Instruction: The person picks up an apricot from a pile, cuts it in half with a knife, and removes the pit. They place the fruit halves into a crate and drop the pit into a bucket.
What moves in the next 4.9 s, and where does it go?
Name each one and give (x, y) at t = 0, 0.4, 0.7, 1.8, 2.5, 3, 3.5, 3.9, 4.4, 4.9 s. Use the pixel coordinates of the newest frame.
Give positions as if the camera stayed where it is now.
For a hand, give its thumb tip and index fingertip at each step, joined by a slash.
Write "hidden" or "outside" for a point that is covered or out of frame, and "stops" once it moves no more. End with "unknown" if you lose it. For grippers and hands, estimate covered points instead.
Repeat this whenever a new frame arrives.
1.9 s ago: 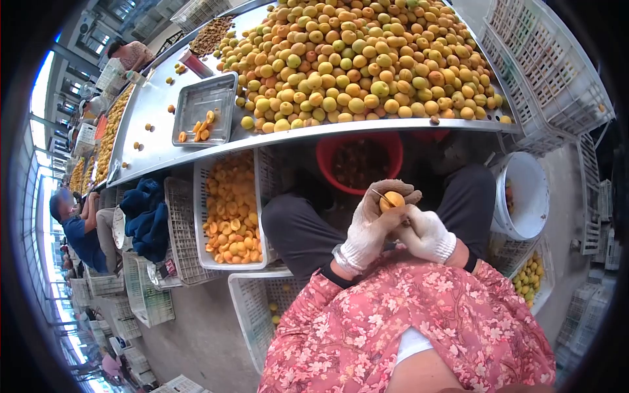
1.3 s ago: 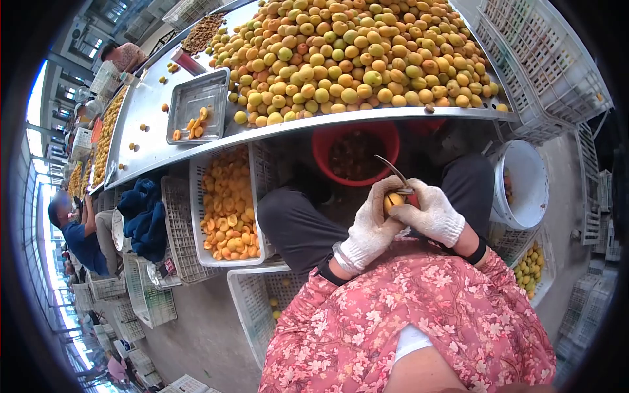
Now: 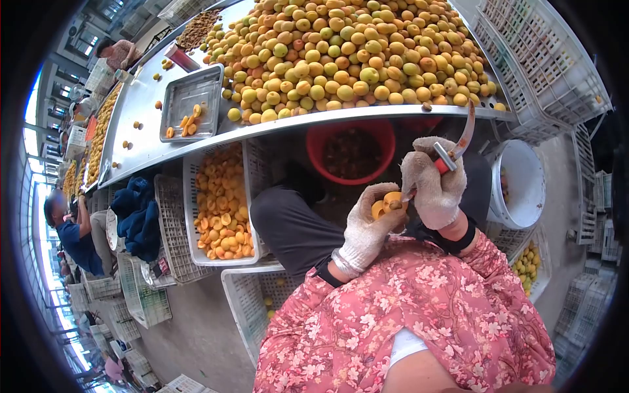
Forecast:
curved knife with red handle: (455, 152) (450, 156) (435, 158) (431, 161) (415, 157) (471, 155) (483, 153) (480, 155) (465, 154) (399, 193)
orange apricot: (387, 204) (389, 209) (387, 211) (396, 206) (243, 177) hidden hidden hidden hidden hidden
yellow-orange apricot: hidden hidden hidden hidden hidden hidden hidden (434, 93) (417, 152) (391, 188)
left hand: (402, 213)/(394, 188) (404, 215)/(396, 196) (402, 213)/(393, 197) (397, 204)/(400, 193) (233, 170)/(237, 163) (357, 93)/(353, 84) (435, 101)/(437, 89) (435, 98)/(436, 86) (405, 133)/(422, 137) (375, 179)/(395, 176)
right hand: (412, 162)/(419, 145) (405, 170)/(414, 153) (398, 168)/(405, 156) (425, 138)/(422, 148) (402, 165)/(401, 167) (472, 153)/(461, 164) (488, 155)/(475, 164) (484, 154)/(471, 165) (465, 151)/(451, 161) (401, 206)/(401, 196)

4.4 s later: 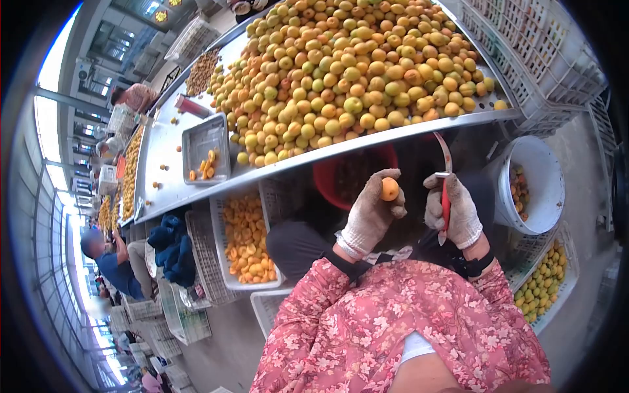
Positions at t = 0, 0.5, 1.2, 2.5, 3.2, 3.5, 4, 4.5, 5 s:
curved knife with red handle: (446, 180) (373, 231) (379, 231) (363, 229) (365, 229) (367, 230) (366, 226) (369, 222) (366, 218)
yellow-orange apricot: (389, 189) (364, 228) hidden (334, 229) (343, 225) (345, 225) (345, 221) (345, 219) (348, 216)
left hand: (373, 173)/(396, 170) (344, 223)/(370, 214) (362, 233)/(369, 226) (323, 236)/(337, 211) (325, 225)/(350, 208) (322, 221)/(353, 207) (323, 217)/(350, 203) (323, 220)/(354, 206) (333, 211)/(354, 202)
right hand: (445, 177)/(431, 189) (375, 244)/(375, 234) (374, 245)/(378, 244) (362, 248)/(365, 249) (361, 246)/(363, 235) (363, 244)/(366, 235) (363, 245)/(365, 234) (368, 241)/(365, 225) (362, 234)/(365, 222)

